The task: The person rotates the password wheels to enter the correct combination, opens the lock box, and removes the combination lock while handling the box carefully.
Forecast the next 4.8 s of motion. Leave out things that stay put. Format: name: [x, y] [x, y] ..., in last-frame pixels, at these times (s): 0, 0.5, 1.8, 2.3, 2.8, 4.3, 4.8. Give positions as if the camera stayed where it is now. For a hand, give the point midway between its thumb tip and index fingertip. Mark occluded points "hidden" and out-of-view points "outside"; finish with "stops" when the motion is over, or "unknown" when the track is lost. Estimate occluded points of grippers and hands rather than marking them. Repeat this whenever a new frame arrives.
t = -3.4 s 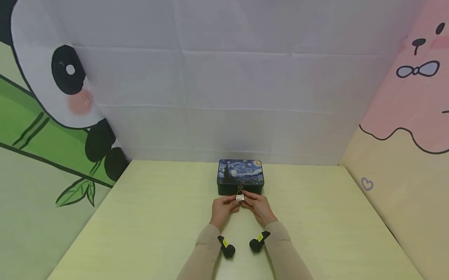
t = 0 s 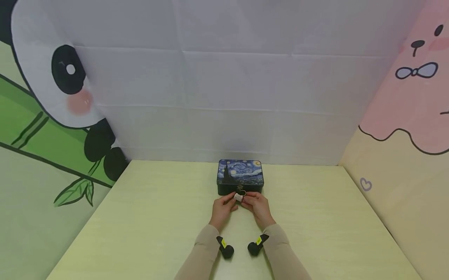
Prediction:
small silver combination padlock: [239, 197] [239, 198] [249, 197] [255, 199] [262, 204] [280, 239] [286, 251]
left hand: [229, 195] [229, 196] [239, 196] [244, 199] [251, 204] [269, 237] [274, 250]
right hand: [238, 195] [238, 195] [248, 194] [254, 197] [261, 202] [276, 231] [281, 243]

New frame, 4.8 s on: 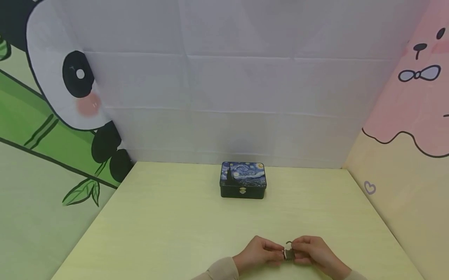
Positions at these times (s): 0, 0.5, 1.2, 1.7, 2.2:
small silver combination padlock: [288, 253] [291, 259] [294, 267] [296, 268] [298, 270]
left hand: [277, 252] [279, 259] [281, 265] [284, 271] [288, 279]
right hand: [283, 246] [285, 251] [287, 254] [290, 255] [291, 257]

